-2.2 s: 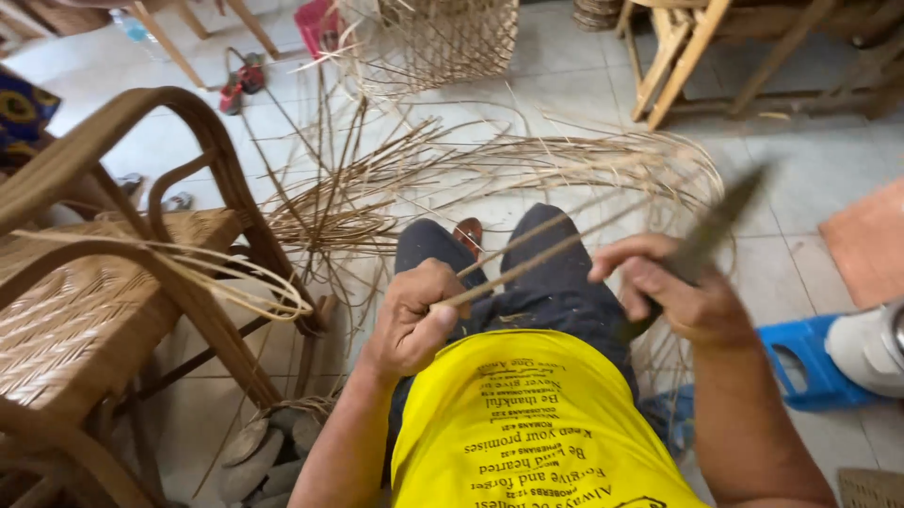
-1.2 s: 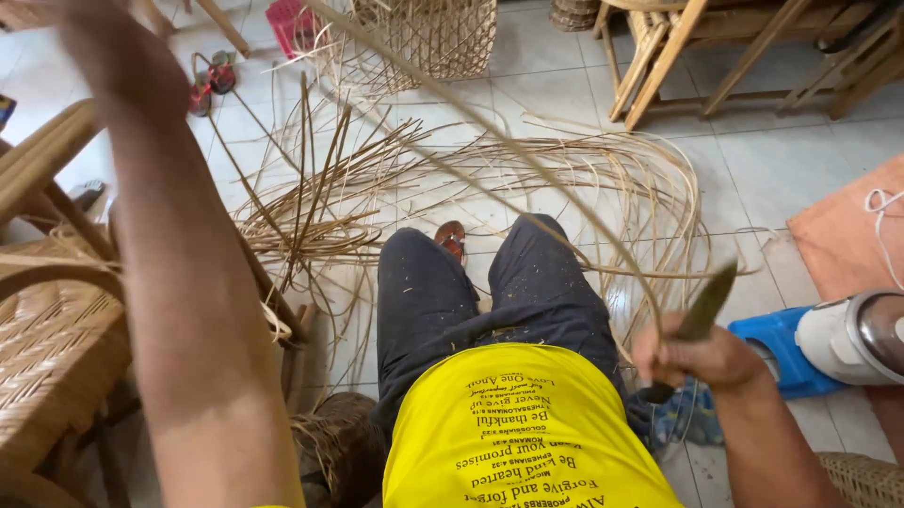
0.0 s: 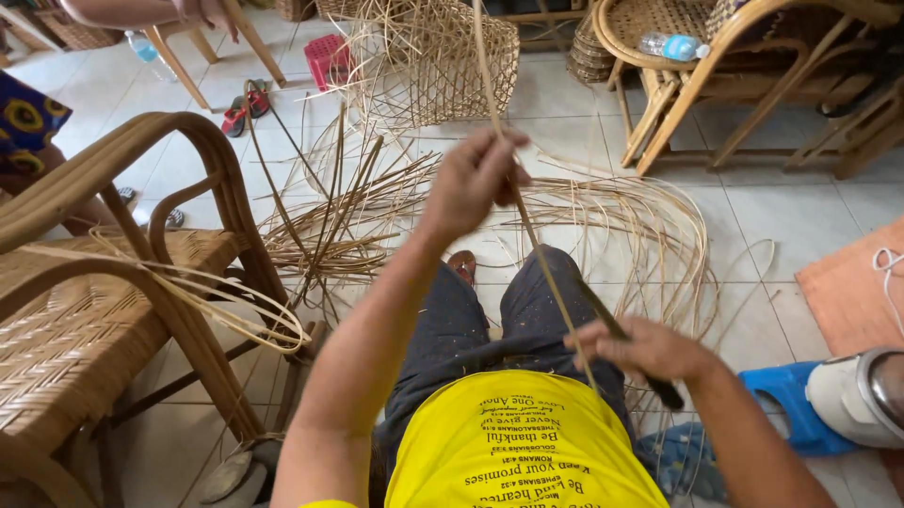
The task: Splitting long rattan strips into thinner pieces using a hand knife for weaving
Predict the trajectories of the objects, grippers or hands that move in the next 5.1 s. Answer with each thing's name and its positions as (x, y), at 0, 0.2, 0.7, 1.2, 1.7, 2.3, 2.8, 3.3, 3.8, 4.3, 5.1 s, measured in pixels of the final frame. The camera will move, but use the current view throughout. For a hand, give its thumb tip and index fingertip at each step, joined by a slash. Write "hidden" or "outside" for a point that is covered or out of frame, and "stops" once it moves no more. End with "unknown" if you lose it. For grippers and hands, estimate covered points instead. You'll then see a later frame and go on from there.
long knife with black handle: (621, 339) (635, 391) (553, 341) (570, 277) (568, 278) (626, 254) (613, 246) (601, 260) (629, 240) (614, 226) (699, 318)
long rattan strip: (525, 219) (499, 186) (483, 202) (559, 214) (560, 214) (576, 261) (577, 242) (593, 229) (582, 248) (551, 266) (610, 214)
left hand: (509, 143)/(526, 144) (439, 53)/(458, 49) (456, 95)/(469, 90) (510, 342)/(522, 327) (511, 345)/(519, 333) (422, 451)/(428, 454) (426, 437)/(428, 393) (495, 341)/(503, 340) (454, 388)/(464, 388) (449, 411)/(457, 409) (525, 318)/(529, 328)
right hand: (598, 341)/(575, 334) (618, 411)/(597, 403) (539, 369)/(534, 370) (535, 283)/(531, 286) (530, 295)/(526, 292) (582, 262)/(575, 251) (563, 263)/(567, 252) (553, 271)/(557, 257) (586, 248)/(582, 230) (593, 214)/(582, 201) (702, 327)/(672, 301)

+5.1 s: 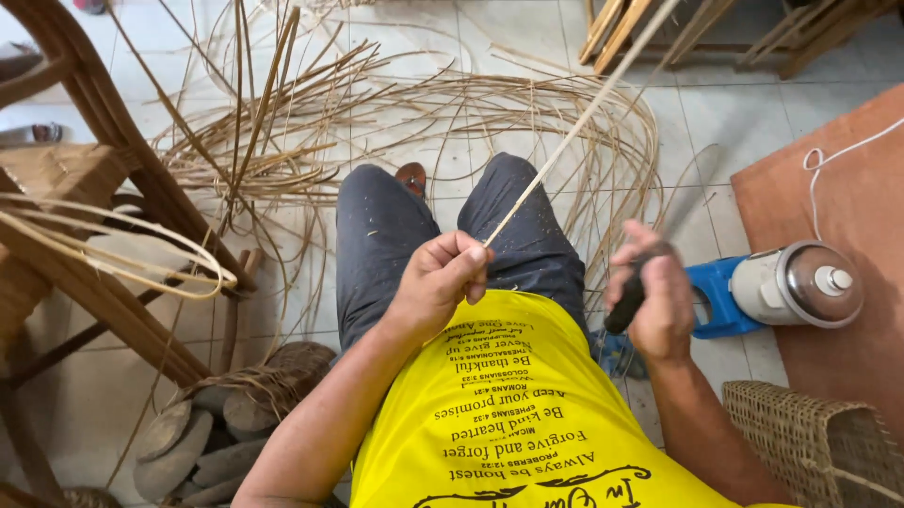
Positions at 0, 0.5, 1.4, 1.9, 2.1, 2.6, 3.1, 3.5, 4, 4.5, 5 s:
long knife with black handle: (660, 243) (597, 256) (498, 276) (498, 266) (519, 246) (496, 255) (484, 260) (480, 259) (477, 254) (471, 279) (461, 284)
long rattan strip: (579, 127) (603, 147) (545, 182) (590, 136) (601, 145) (554, 148) (588, 158) (604, 160) (594, 161) (600, 188) (575, 176)
left hand: (480, 251)/(484, 262) (492, 279)/(487, 296) (490, 277)/(487, 300) (494, 278)/(493, 297) (492, 279)/(489, 296) (484, 273)/(498, 279) (479, 269)/(500, 273) (478, 278)/(502, 256) (478, 270)/(489, 271) (479, 293)/(473, 325) (470, 291)/(460, 323)
right hand: (663, 252)/(632, 226) (594, 247)/(565, 251) (537, 279)/(516, 258) (534, 285)/(500, 248) (537, 274)/(506, 244) (518, 276)/(493, 246) (511, 282)/(495, 245) (502, 286)/(494, 245) (505, 285)/(502, 245) (500, 298)/(497, 275) (488, 304)/(488, 290)

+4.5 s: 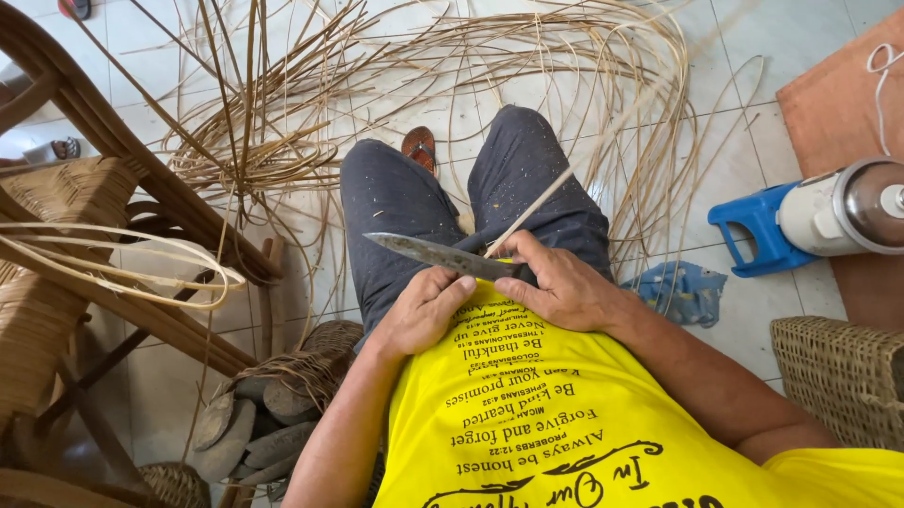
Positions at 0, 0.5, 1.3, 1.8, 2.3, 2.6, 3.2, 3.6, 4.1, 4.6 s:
long knife with black handle: (466, 264) (457, 269) (445, 263) (540, 200) (442, 272) (613, 228) (546, 134) (536, 148) (568, 141) (571, 130)
long rattan strip: (593, 147) (564, 138) (550, 125) (474, 144) (550, 123) (564, 167) (536, 152) (531, 140) (547, 162) (552, 137)
left hand: (474, 279)/(472, 313) (463, 279)/(457, 313) (458, 268)/(457, 302) (418, 308)/(414, 329) (465, 291)/(463, 304) (431, 331)/(425, 350) (473, 322)/(467, 298) (500, 262)/(479, 273) (375, 178)/(355, 131) (464, 284)/(468, 295)
right hand: (499, 280)/(494, 255) (487, 288)/(487, 272) (480, 283)/(476, 278) (556, 230)/(541, 232) (485, 293)/(477, 287) (600, 181)/(589, 185) (511, 200)/(499, 187) (505, 210)/(486, 202) (522, 199)/(506, 180) (526, 174)/(508, 158)

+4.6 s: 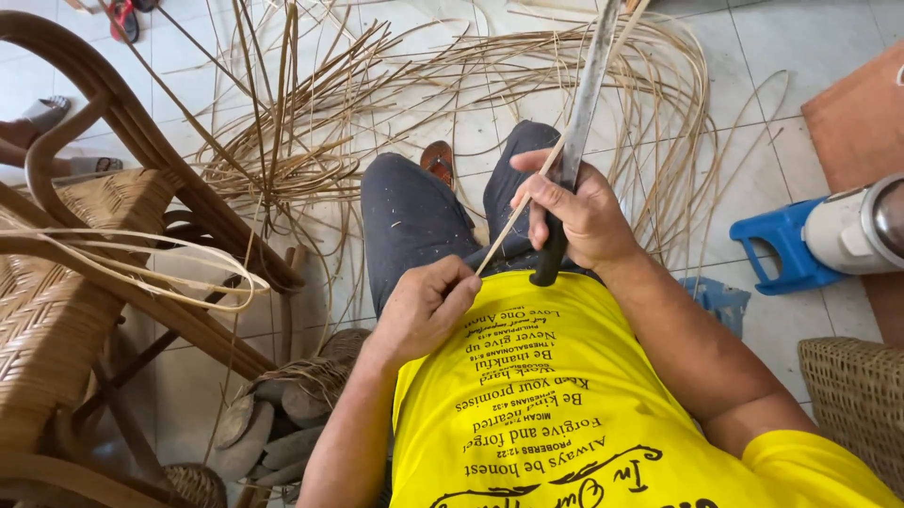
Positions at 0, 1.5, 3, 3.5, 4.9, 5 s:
long knife with black handle: (576, 138) (575, 158) (502, 202) (731, 75) (544, 181) (566, 243)
long rattan strip: (558, 145) (546, 131) (547, 118) (605, 113) (566, 117) (579, 114)
left hand: (474, 286)/(477, 296) (470, 275)/(475, 284) (476, 269)/(485, 280) (461, 298)/(464, 308) (486, 255)/(510, 276) (490, 255)/(507, 277)
right hand: (533, 180)/(517, 165) (571, 168)/(546, 168) (505, 239)/(481, 224) (719, 64)/(712, 74) (559, 196)/(526, 158) (543, 220)/(505, 180)

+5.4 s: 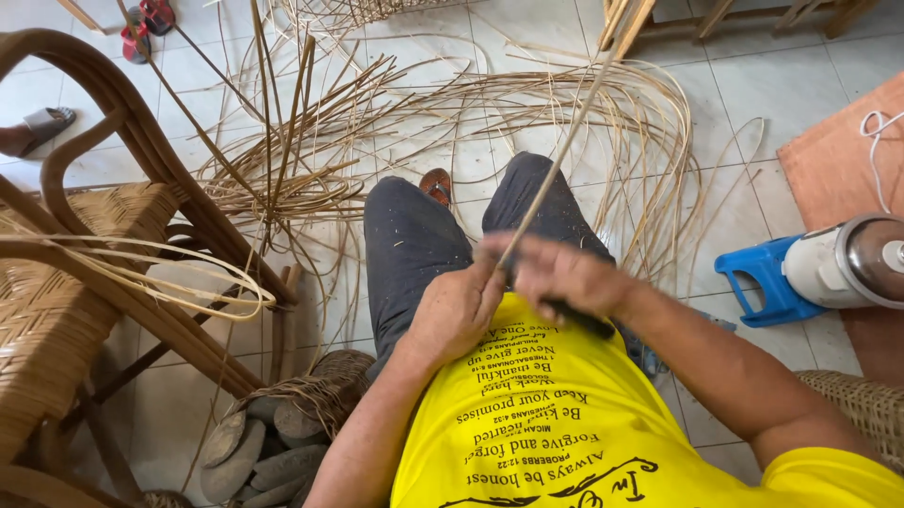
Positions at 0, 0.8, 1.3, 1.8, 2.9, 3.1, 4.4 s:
long knife with black handle: (530, 286) (563, 242) (564, 193) (522, 267) (606, 153) (523, 273) (541, 158)
long rattan strip: (565, 145) (556, 140) (590, 128) (546, 120) (574, 144) (532, 138) (528, 165)
left hand: (498, 279)/(489, 298) (484, 292)/(482, 316) (488, 297)/(473, 311) (484, 295)/(476, 312) (478, 313)/(476, 339) (474, 300)/(481, 324) (491, 238)/(481, 251)
right hand: (532, 270)/(494, 232) (551, 215)/(518, 190) (555, 196)/(519, 173) (522, 246)/(493, 246) (593, 152)/(564, 145) (522, 248)/(492, 253) (518, 189)/(504, 173)

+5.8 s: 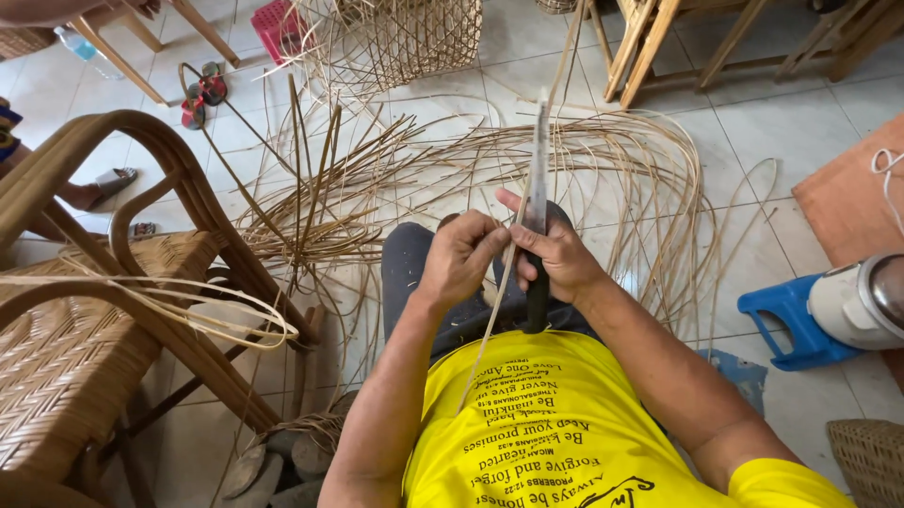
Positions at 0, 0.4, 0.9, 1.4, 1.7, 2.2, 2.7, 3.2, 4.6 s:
long knife with black handle: (538, 214) (533, 228) (580, 155) (576, 253) (602, 278) (744, 119) (645, 111) (611, 166) (610, 146)
long rattan strip: (523, 205) (499, 226) (520, 137) (529, 226) (507, 239) (688, 181) (595, 152) (568, 201) (552, 197)
left hand: (504, 225)/(504, 238) (382, 111)/(387, 126) (467, 122)/(476, 131) (543, 264)/(538, 268) (407, 200)/(413, 199) (425, 249)/(397, 201) (482, 347)/(488, 280) (564, 440)/(588, 407) (478, 341)/(491, 335)
right hand: (514, 228)/(506, 194) (507, 254)/(488, 224) (556, 185)/(521, 173) (567, 277)/(552, 283) (584, 301)/(573, 314) (693, 136)/(676, 145) (612, 109)/(606, 113) (584, 164)/(582, 169) (582, 139)/(566, 134)

